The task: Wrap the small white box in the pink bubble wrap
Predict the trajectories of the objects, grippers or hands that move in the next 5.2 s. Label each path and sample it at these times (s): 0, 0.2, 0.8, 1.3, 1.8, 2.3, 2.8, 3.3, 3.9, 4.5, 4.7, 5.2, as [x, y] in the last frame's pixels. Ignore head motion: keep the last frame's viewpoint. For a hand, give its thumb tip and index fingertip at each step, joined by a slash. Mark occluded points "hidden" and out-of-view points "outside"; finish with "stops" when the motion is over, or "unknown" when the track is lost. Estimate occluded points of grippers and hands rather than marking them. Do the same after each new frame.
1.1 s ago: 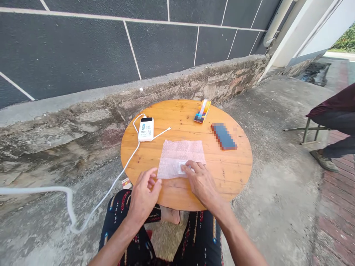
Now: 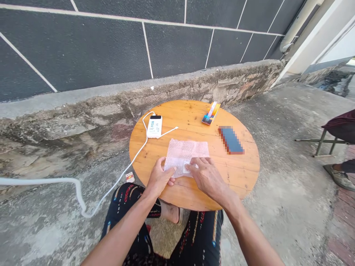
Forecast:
pink bubble wrap sheet: [186, 157] [186, 157] [189, 155] [190, 154] [192, 154] [194, 155] [193, 155] [196, 159] stops
left hand: [175, 167]/[169, 159] [178, 167]/[176, 168] [179, 167]/[179, 169] [182, 166]/[182, 167] [186, 167]/[186, 169] [183, 173]/[191, 169] [188, 171]/[193, 175] [187, 173]/[189, 178] [188, 174]/[190, 179] [186, 171]/[190, 178] stops
right hand: [193, 170]/[188, 169] [193, 170]/[188, 170] [193, 170]/[187, 169] [192, 170]/[186, 169] [193, 171]/[187, 166] [194, 171]/[189, 157] [196, 170]/[188, 157] [218, 172]/[217, 167] [209, 176]/[209, 178] [206, 172]/[206, 179] [206, 170]/[205, 178] [206, 170]/[211, 180]

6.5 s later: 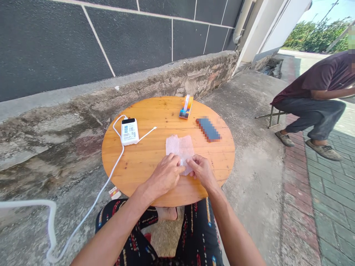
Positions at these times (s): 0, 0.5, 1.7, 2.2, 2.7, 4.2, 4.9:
pink bubble wrap sheet: [180, 153] [179, 152] [173, 153] stops
left hand: [176, 172]/[182, 175] [175, 171]/[184, 167] [175, 171]/[179, 173] [169, 171]/[175, 171] [177, 165]/[174, 171] [173, 169]/[175, 164] [174, 168]/[177, 165]
right hand: [187, 159]/[189, 165] [187, 159]/[185, 165] [184, 169]/[179, 155] [182, 168]/[175, 156] [184, 169]/[174, 152] [182, 150]/[178, 153] [176, 153]/[174, 158]

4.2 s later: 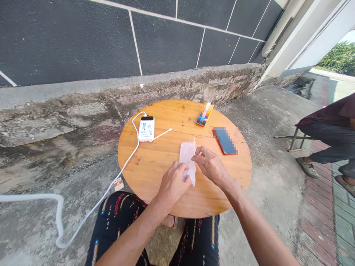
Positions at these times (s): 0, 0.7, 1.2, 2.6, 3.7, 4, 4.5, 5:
left hand: [184, 176]/[188, 172] [185, 176]/[190, 173] [185, 175]/[189, 175] [186, 175]/[190, 175] [186, 167]/[187, 162] [185, 169]/[189, 164] [181, 162]/[185, 160] [181, 156]/[181, 161]
right hand: [197, 158]/[192, 161] [190, 160]/[186, 165] [193, 162]/[187, 157] [192, 185]/[188, 167] [191, 169]/[191, 170] [191, 168]/[187, 166] [187, 179]/[188, 169] [187, 179]/[188, 170]

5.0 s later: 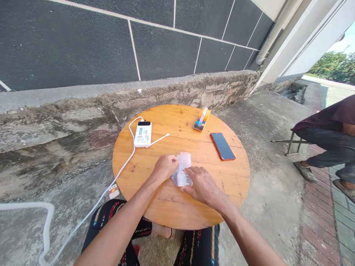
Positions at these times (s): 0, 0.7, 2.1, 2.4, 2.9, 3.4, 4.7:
pink bubble wrap sheet: [183, 170] [182, 171] [182, 165] [184, 164] [178, 179] [178, 179] [175, 182]
small white box: [183, 178] [183, 178] [183, 164] [184, 164] [178, 178] [178, 179] [175, 181]
left hand: [178, 163]/[178, 167] [175, 163]/[176, 166] [170, 161]/[172, 163] [177, 167]/[177, 158] [173, 186]/[172, 171] [166, 188]/[168, 189] [174, 188]/[175, 176]
right hand: [184, 187]/[185, 177] [183, 188]/[184, 175] [180, 163]/[181, 158] [181, 160]/[183, 161] [177, 176]/[178, 176] [177, 174]/[179, 177] [179, 173]/[178, 180]

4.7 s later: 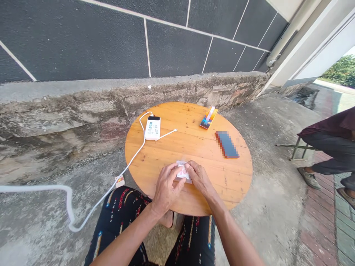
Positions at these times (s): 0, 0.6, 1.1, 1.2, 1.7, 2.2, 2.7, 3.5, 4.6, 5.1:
pink bubble wrap sheet: [183, 172] [183, 171] [184, 172] [184, 172] [183, 172] [184, 172] [183, 172] [182, 174] [183, 165] [183, 165]
small white box: [183, 171] [184, 171] [184, 172] [184, 171] [183, 172] [184, 171] [183, 171] [183, 173] [184, 164] [184, 164]
right hand: [186, 165]/[185, 171] [194, 160]/[191, 163] [182, 159]/[184, 162] [182, 159]/[183, 161] [185, 156]/[185, 159] [187, 158]/[187, 162] [188, 163]/[186, 169] [192, 244]/[185, 239] [182, 240]/[173, 233] [182, 238]/[173, 232]

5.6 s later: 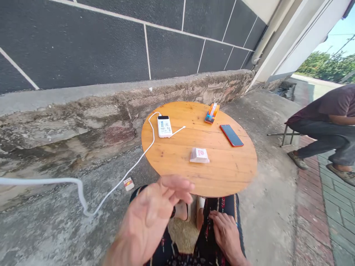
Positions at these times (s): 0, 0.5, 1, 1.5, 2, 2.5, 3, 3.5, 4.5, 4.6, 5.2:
pink bubble wrap sheet: [200, 156] [200, 156] [200, 156] [200, 156] [202, 156] [206, 161] stops
small white box: [201, 154] [201, 154] [201, 154] [201, 154] [203, 154] [207, 160] stops
left hand: [153, 227]/[165, 207] [190, 216]/[180, 221] [191, 193]/[187, 196] [197, 152]/[191, 147] [197, 155]/[197, 148] [201, 160]/[202, 148] [201, 160]/[202, 148] [201, 162]/[203, 147] [204, 167]/[205, 150] [203, 166]/[204, 150] [202, 164]/[207, 152]
right hand: [219, 221]/[211, 218] [233, 234]/[224, 228] [241, 243]/[232, 236] [217, 169]/[222, 150] [204, 162]/[207, 144] [208, 168]/[211, 150] [206, 166]/[208, 149] [209, 167]/[213, 148] [211, 158]/[209, 156] [211, 157]/[208, 156] [212, 153]/[209, 154]

